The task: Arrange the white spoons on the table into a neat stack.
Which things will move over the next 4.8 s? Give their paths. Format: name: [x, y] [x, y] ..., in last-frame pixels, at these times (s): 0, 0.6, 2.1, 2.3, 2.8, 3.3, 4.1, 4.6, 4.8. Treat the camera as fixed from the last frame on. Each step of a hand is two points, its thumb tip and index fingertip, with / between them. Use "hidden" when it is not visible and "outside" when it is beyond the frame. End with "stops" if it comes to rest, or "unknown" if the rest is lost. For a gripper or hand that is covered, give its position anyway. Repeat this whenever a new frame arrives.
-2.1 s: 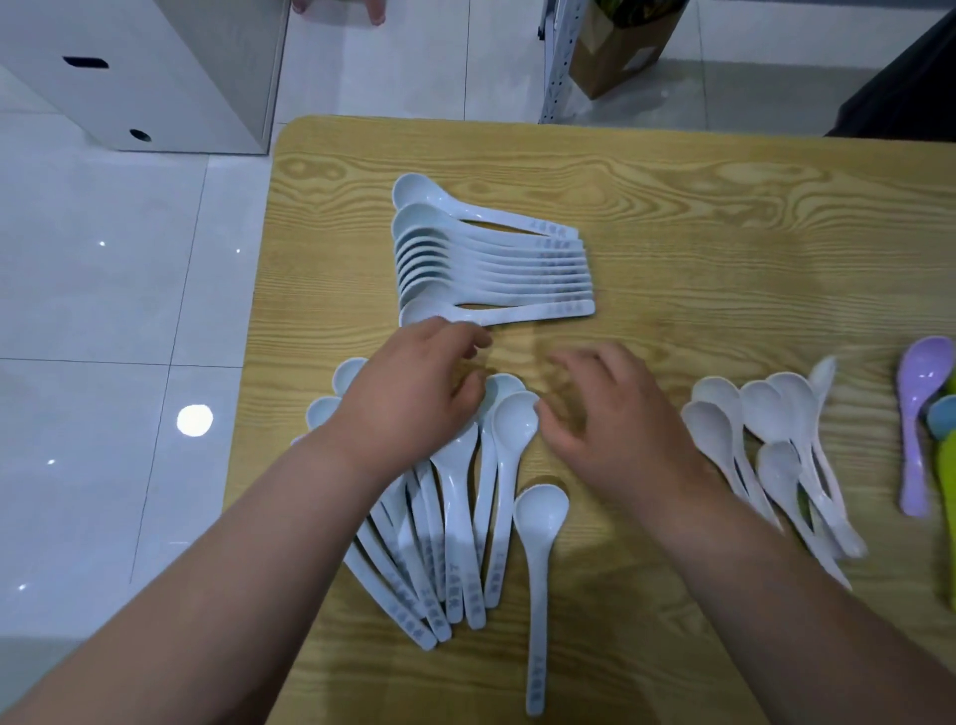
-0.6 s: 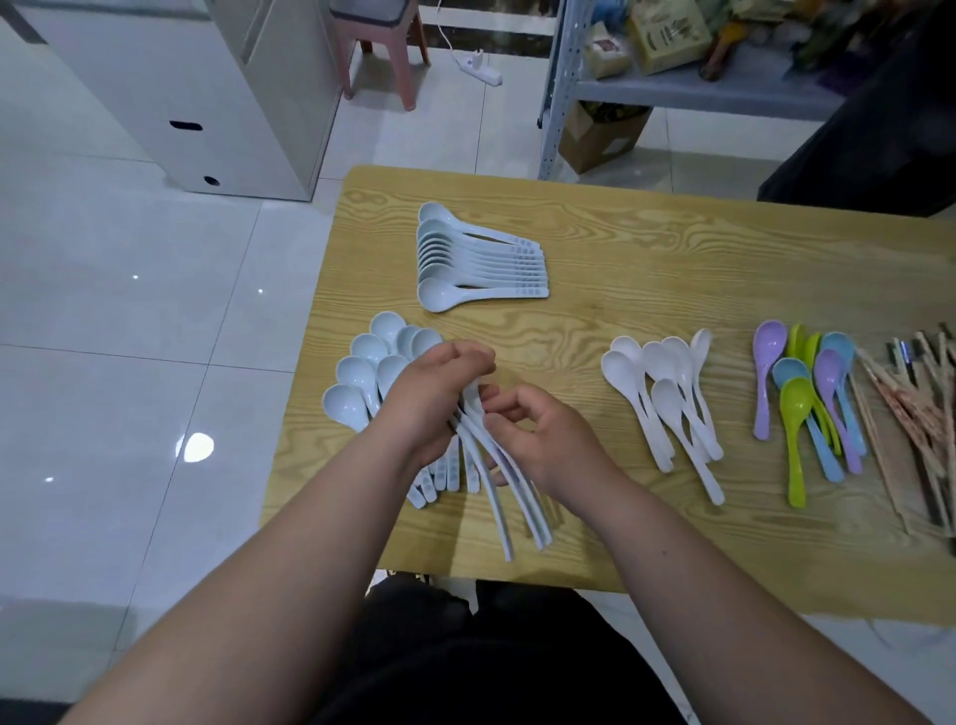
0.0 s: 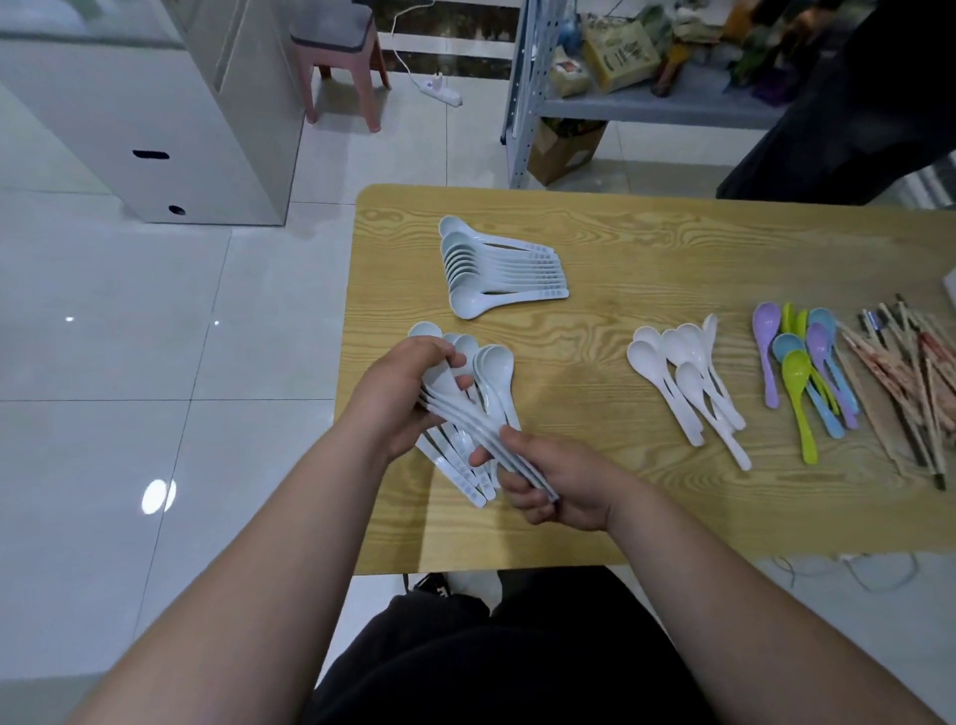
row of nested white spoons: [500, 271] [500, 271] [495, 282] [496, 282] [498, 289] [505, 288] stops
bunch of long white spoons: [478, 428] [524, 320] [507, 300] hidden hidden hidden hidden hidden hidden
left hand: [445, 356]/[456, 352] [484, 321]/[492, 307] [481, 314]/[465, 251] [498, 312]/[467, 231] [503, 314]/[472, 244] [513, 305]/[485, 252] [512, 313]/[489, 254] [511, 304]/[488, 257] [508, 300]/[487, 258]
right hand: [495, 428]/[472, 463] [551, 345]/[551, 329] [522, 321]/[514, 261] [522, 319]/[512, 256] [515, 320]/[515, 257] [518, 317]/[527, 257] [525, 315]/[529, 250] [524, 310]/[527, 245] [526, 303]/[527, 246]

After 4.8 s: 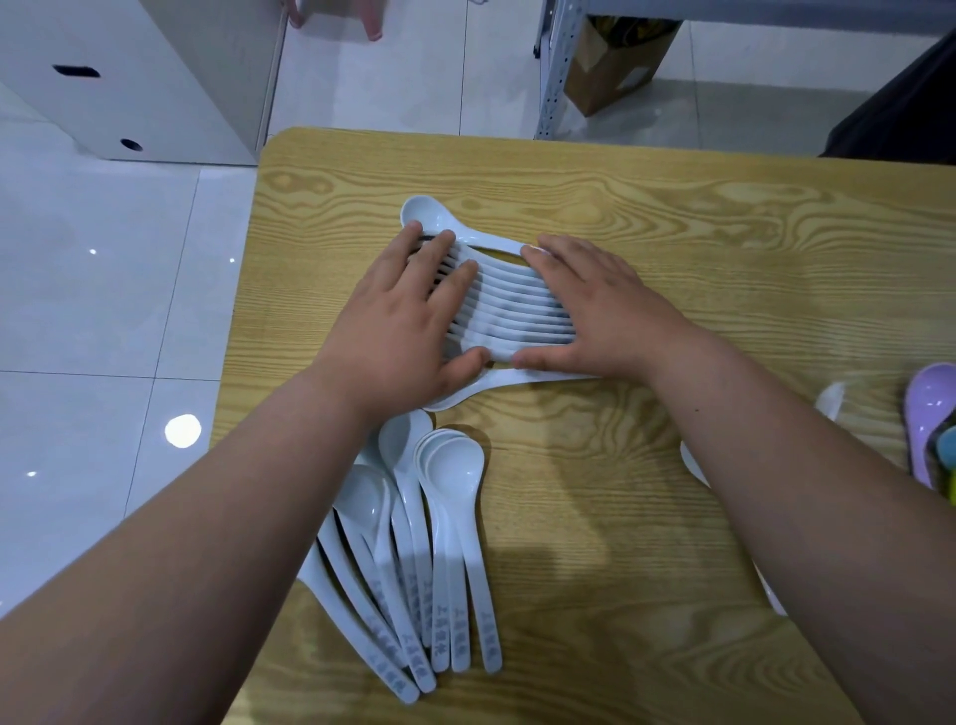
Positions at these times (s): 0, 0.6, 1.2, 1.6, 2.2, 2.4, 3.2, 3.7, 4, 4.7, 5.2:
bunch of long white spoons: [459, 534] [459, 534] [466, 544] [439, 625] [505, 382] [550, 244] [483, 225] hidden hidden hidden hidden
left hand: [483, 348]/[456, 266] [392, 419]/[389, 399] [411, 462]/[413, 432] [454, 495]/[457, 470] [402, 281]/[411, 273] [467, 340]/[471, 334] [477, 352]/[483, 356] [478, 378]/[424, 244] [482, 362]/[414, 234] [481, 377]/[427, 224] [495, 379]/[457, 231]
right hand: [513, 354]/[528, 244] [464, 483]/[489, 407] [462, 580]/[463, 500] [436, 637]/[421, 560] [520, 415]/[508, 375] [562, 275]/[552, 240] [512, 240]/[491, 196] [478, 246]/[459, 185] [484, 280]/[491, 219] [508, 385]/[500, 261] [525, 392]/[518, 254]

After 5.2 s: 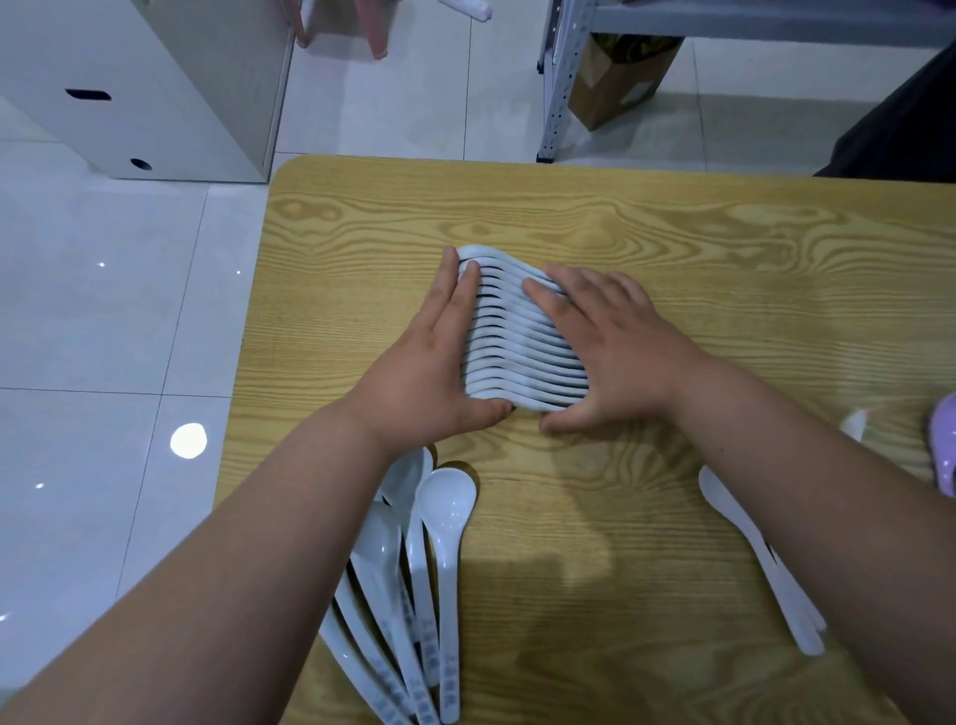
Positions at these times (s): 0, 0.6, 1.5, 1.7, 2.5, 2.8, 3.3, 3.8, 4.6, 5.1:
row of nested white spoons: [520, 332] [540, 336] [531, 328] [531, 324] [521, 315] [537, 317] stops
bunch of long white spoons: [436, 568] [436, 568] [436, 568] [436, 568] [436, 568] [436, 568] [429, 544] [463, 554] outside outside
left hand: [507, 409]/[469, 260] [540, 420]/[498, 274] [522, 389]/[489, 297] [519, 385]/[487, 296] [475, 377]/[450, 304] [378, 420]/[384, 386] [334, 433]/[361, 420] [361, 409]/[387, 413] [300, 591]/[337, 633] [530, 622]/[526, 623]
right hand: [539, 423]/[529, 281] [553, 414]/[539, 281] [540, 406]/[544, 277] [537, 393]/[542, 271] [535, 344]/[540, 279] [491, 449]/[483, 406] [435, 586]/[439, 513] [494, 600]/[488, 534] outside outside

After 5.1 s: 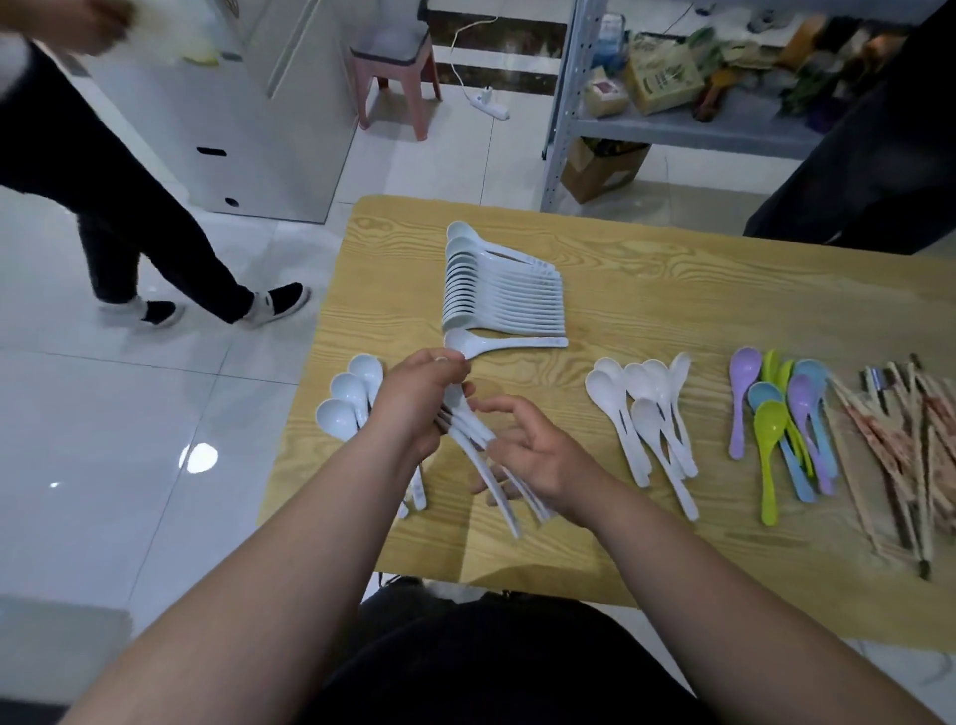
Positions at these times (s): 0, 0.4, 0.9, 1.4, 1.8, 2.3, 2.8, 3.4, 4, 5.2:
bunch of long white spoons: [481, 445] [501, 428] [493, 373] [490, 361] [488, 363] [490, 363] [488, 350] [487, 337] [487, 334] hidden
left hand: [466, 371]/[464, 365] [464, 374]/[468, 362] [459, 360]/[463, 346] [453, 361]/[456, 338] [462, 357]/[451, 334] [468, 361]/[452, 321] [466, 367]/[463, 315] [452, 348]/[443, 303] [466, 341]/[447, 289] [347, 406]/[339, 373]
right hand: [483, 445]/[472, 410] [524, 431]/[505, 439] [527, 381]/[512, 364] [523, 370]/[520, 358] [521, 375]/[519, 358] [521, 373]/[516, 347] [510, 359]/[507, 344] [502, 349]/[505, 323] [495, 352]/[506, 311] [416, 424]/[411, 392]

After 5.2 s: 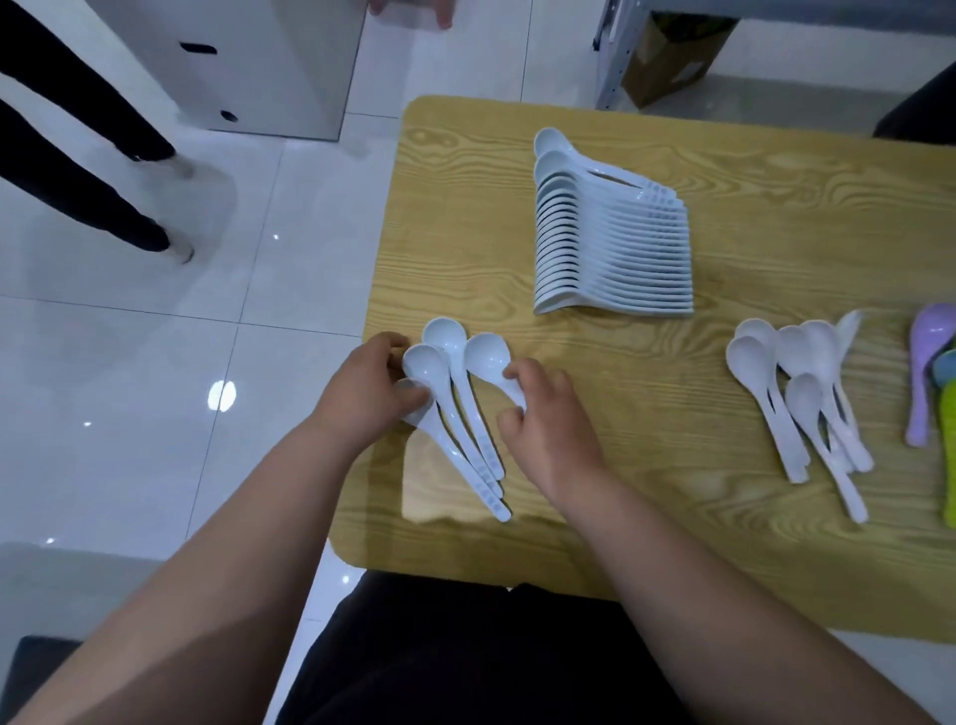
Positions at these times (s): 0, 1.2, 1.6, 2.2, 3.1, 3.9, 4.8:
bunch of long white spoons: [456, 414] [463, 437] [529, 440] [698, 449] [607, 380] [596, 369] [596, 339]
left hand: [426, 388]/[410, 344] [414, 311]/[447, 333] [501, 311]/[505, 335] [656, 347]/[647, 332] [572, 378]/[578, 342] [551, 375]/[561, 340] [570, 349]/[552, 310]
right hand: [516, 410]/[505, 368] [488, 433]/[493, 413] [545, 421]/[547, 402] [744, 441]/[684, 431] [643, 415]/[630, 367] [635, 385]/[629, 350] [642, 359]/[632, 323]

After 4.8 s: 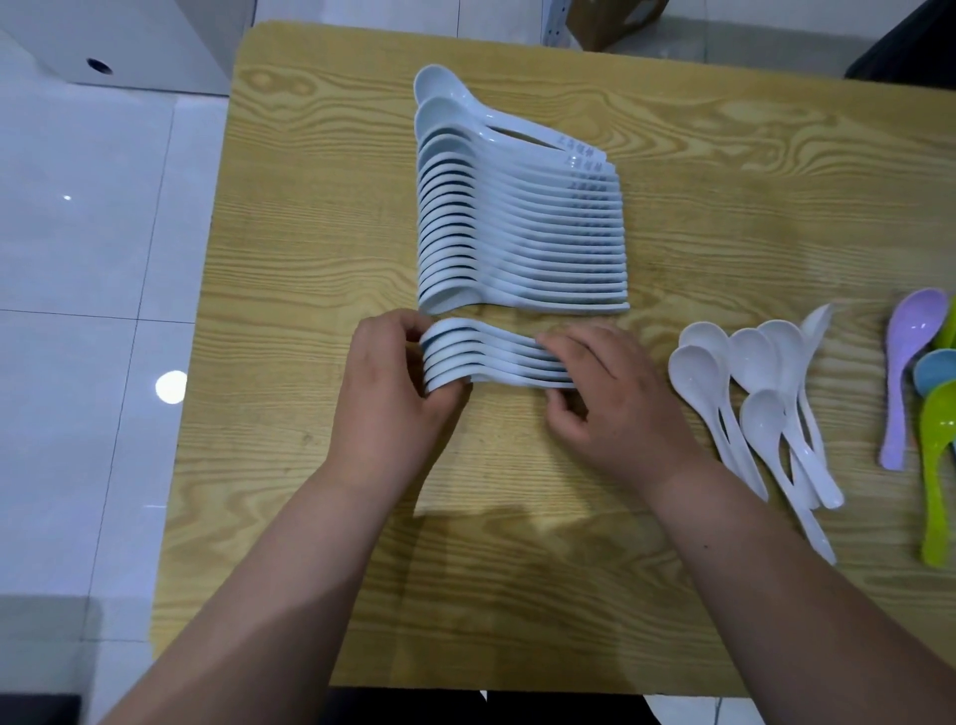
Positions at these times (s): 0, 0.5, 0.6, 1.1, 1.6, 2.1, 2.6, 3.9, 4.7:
row of nested white spoons: [515, 211] [517, 230] [517, 229] [516, 237] [510, 322] [487, 391] [481, 376] [479, 360] [478, 355]
bunch of long white spoons: [500, 359] [513, 338] [516, 337] hidden hidden hidden hidden hidden hidden
left hand: [466, 373]/[435, 324] [494, 364]/[477, 248] [498, 361]/[489, 242] [504, 342]/[530, 256] [507, 427]/[502, 336] [477, 496]/[477, 402] [464, 481]/[468, 386] [478, 488]/[478, 390] [512, 483]/[512, 436]
right hand: [563, 379]/[548, 333] [552, 357]/[546, 314] [549, 356]/[548, 312] [523, 139]/[510, 107] [510, 233]/[507, 220] [445, 293]/[453, 257] [482, 308]/[499, 262] [496, 314]/[519, 238] [629, 451]/[621, 409]

